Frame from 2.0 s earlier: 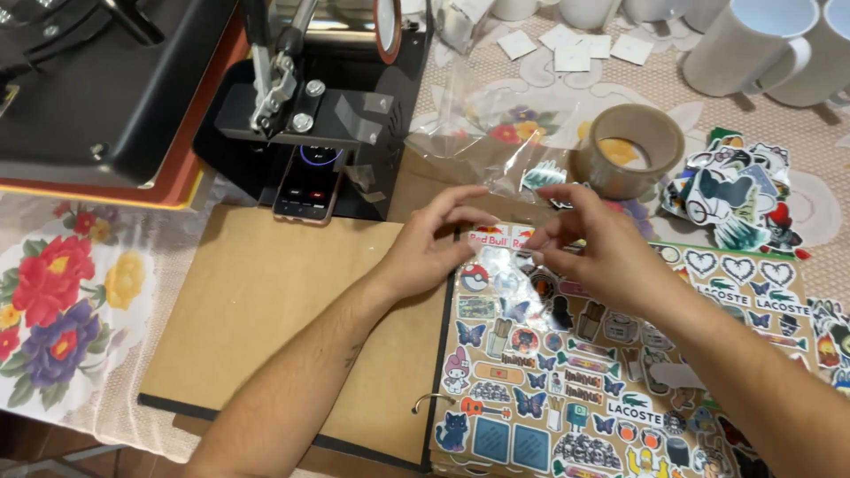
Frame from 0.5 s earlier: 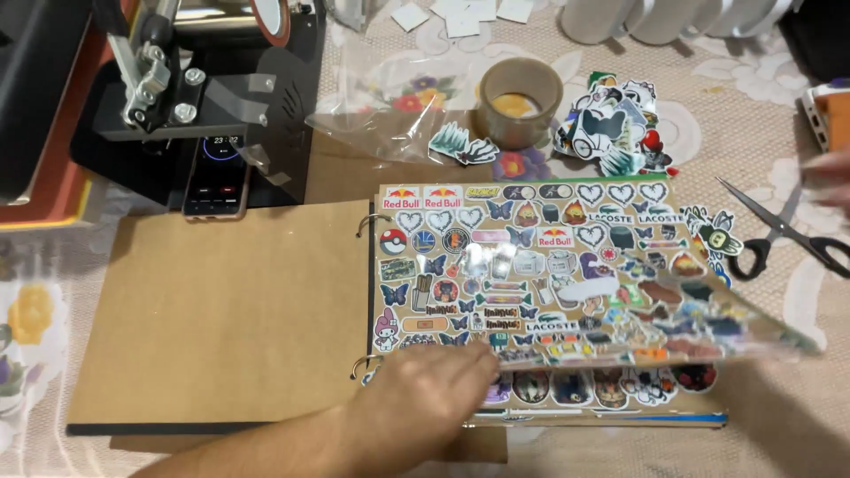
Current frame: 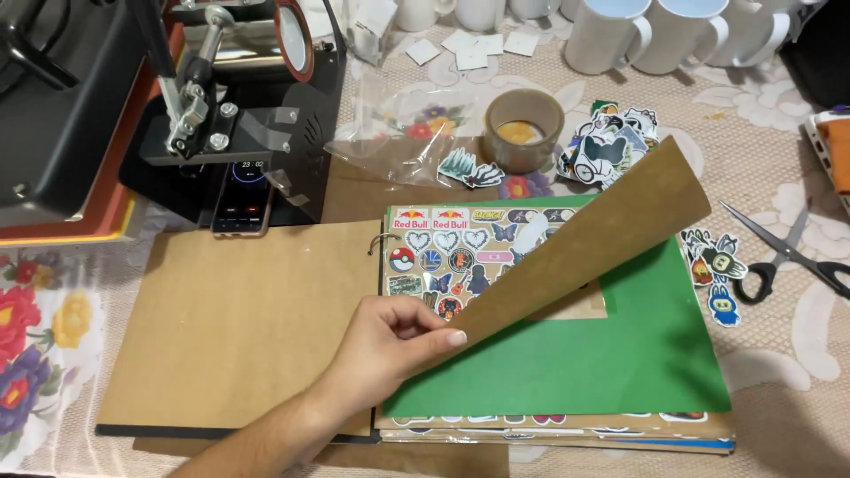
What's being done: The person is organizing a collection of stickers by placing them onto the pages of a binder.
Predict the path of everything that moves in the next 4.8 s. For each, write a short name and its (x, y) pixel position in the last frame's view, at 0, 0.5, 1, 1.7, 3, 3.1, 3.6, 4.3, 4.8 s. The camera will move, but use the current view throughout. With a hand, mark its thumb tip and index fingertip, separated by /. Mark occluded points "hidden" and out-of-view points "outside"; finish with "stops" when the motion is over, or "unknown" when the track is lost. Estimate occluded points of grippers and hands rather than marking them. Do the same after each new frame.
small white paper strip: (531, 235) (531, 235) (520, 240) (711, 181) hidden hidden hidden hidden hidden
left hand: (465, 338)/(449, 344) (486, 404)/(479, 415) (505, 417)/(490, 404) (498, 415)/(494, 404) (499, 414)/(497, 394) (497, 414)/(498, 390) (453, 221)/(459, 225) (475, 184)/(462, 147) (461, 265)/(466, 258)

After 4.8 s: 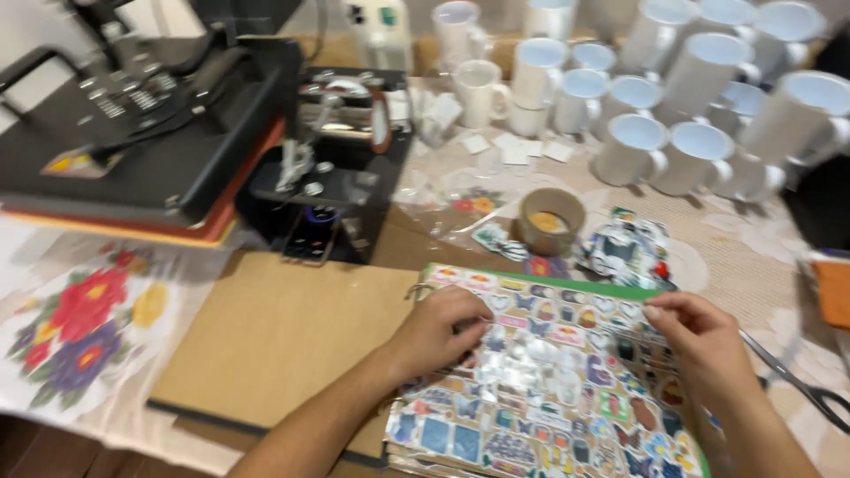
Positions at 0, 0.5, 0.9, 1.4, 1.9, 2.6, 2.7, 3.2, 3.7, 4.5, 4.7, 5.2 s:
brown packing tape roll: (550, 220) (550, 220) (550, 220) (550, 220) (550, 220) (550, 220) (550, 220) (550, 220) (549, 221) (581, 205) stops
clear plastic bag: (452, 215) (452, 215) (452, 215) (452, 215) (452, 215) (452, 215) (452, 215) (452, 215) (451, 206) (448, 194) (445, 193) (459, 178)
small bunch of green and white stickers: (499, 242) (499, 242) (499, 242) (499, 242) (499, 242) (499, 242) (499, 242) (499, 242) (499, 242) (496, 243) (491, 236) (467, 198)
piece of clear tape: (647, 309) (407, 183) (381, 158) (377, 161) hidden hidden hidden hidden hidden hidden hidden hidden
left hand: (485, 325)/(489, 320) (403, 300)/(405, 298) (403, 301)/(411, 301) (403, 299)/(408, 300) (403, 297)/(406, 297) (474, 318)/(480, 313) (519, 321)/(525, 318) (612, 303)/(591, 289) (513, 247)/(497, 228) (473, 232)/(481, 228) (472, 235)/(483, 223) (460, 223)/(490, 205)
right hand: (642, 314)/(640, 308) (408, 179)/(413, 188) (383, 152)/(395, 165) (377, 154)/(393, 166) (568, 135)/(576, 143) (624, 267)/(663, 219) (618, 264)/(661, 215) (610, 271)/(639, 232) (552, 261)/(555, 225) (504, 265)/(510, 246) (501, 254)/(507, 247) (559, 193)/(562, 186)

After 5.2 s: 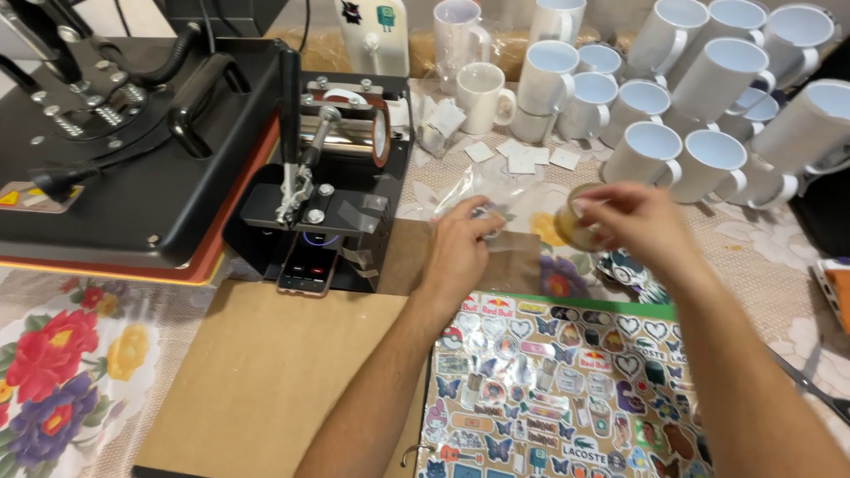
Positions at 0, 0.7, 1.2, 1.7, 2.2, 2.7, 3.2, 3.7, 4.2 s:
clear plastic bag: (481, 199) (494, 215) (490, 218) (489, 218) (489, 225) (496, 214) (499, 218) (491, 222) (490, 225)
large pile of assorted stickers: (635, 275) (638, 262) (642, 265) (671, 246) (601, 285) (586, 266) (578, 260) (514, 235) (495, 232)
small bunch of green and white stickers: (483, 216) (460, 232) (460, 236) (460, 235) (464, 238) (478, 226) (488, 228) hidden hidden
left hand: (473, 240)/(503, 220) (506, 250)/(530, 228) (509, 252)/(530, 229) (513, 255)/(536, 228) (527, 273)/(548, 238) (522, 276)/(549, 239) (535, 280)/(563, 244) (530, 271)/(554, 227) (520, 263)/(537, 220)
right hand: (582, 208)/(581, 199) (615, 276)/(647, 230) (635, 263)/(646, 239) (665, 248)/(673, 235) (597, 284)/(601, 265) (571, 266)/(582, 249) (563, 258)/(569, 243) (541, 219)/(535, 227) (527, 229)/(518, 218)

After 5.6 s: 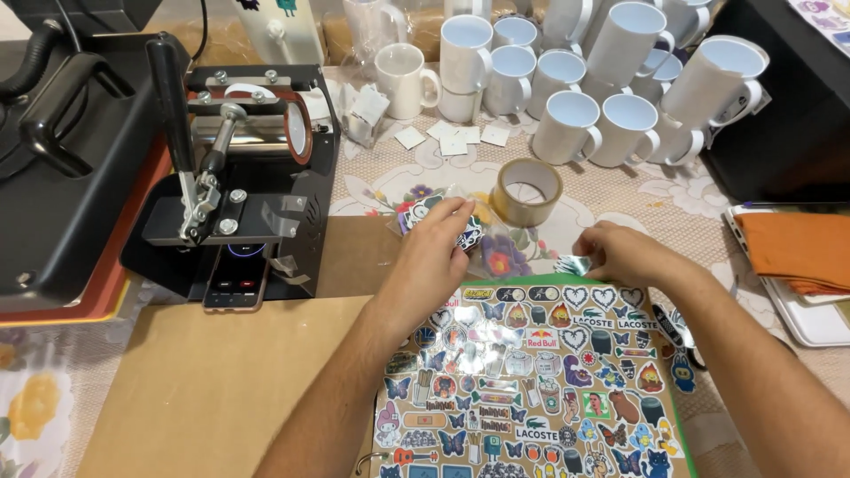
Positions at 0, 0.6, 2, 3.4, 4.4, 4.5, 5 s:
clear plastic bag: (432, 215) (435, 220) (599, 200) stops
large pile of assorted stickers: (436, 219) (432, 222) (600, 211) stops
small bunch of cartoon stickers: (675, 339) (675, 339) (675, 339) (681, 308) (686, 303) (695, 234) (658, 203)
green leafy sticker: (574, 264) (485, 249) hidden hidden hidden hidden hidden
left hand: (453, 251)/(475, 203) (463, 258)/(488, 213) (601, 313)/(610, 298) outside/(688, 452) (559, 423)/(541, 426) (544, 424)/(527, 427) outside/(451, 411)
right hand: (588, 280)/(585, 254) (485, 256)/(490, 234) (648, 183)/(688, 151) (646, 305)/(673, 301) (678, 311)/(671, 297) (676, 240)/(684, 235) (653, 262)/(667, 235)

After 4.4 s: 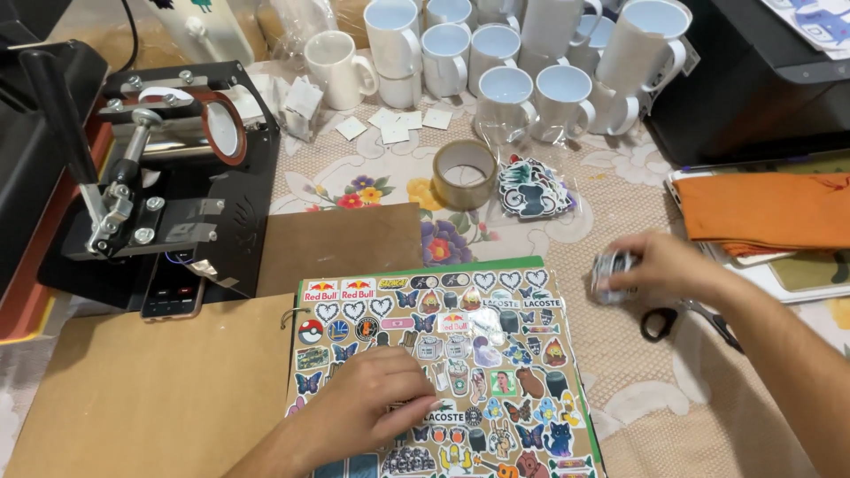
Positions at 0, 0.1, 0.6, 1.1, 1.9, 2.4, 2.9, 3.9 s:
ring binder with sticker pages: (319, 396) (319, 396) (319, 396) (316, 381) (338, 369) (379, 386) (388, 392) (359, 401)
small bunch of cartoon stickers: (612, 275) (624, 204) (598, 174) (598, 174) (598, 174) (598, 174) (598, 174) hidden
left hand: (439, 400)/(428, 403) (425, 401)/(415, 404) (361, 457)/(363, 392) (307, 433)/(285, 436) (273, 451)/(293, 447) outside/(388, 464) (271, 368)/(231, 315) (197, 376)/(209, 340)
right hand: (602, 283)/(598, 270) (602, 211)/(612, 206) (570, 236)/(590, 207) (598, 353)/(586, 341) (613, 324)/(602, 331) unknown

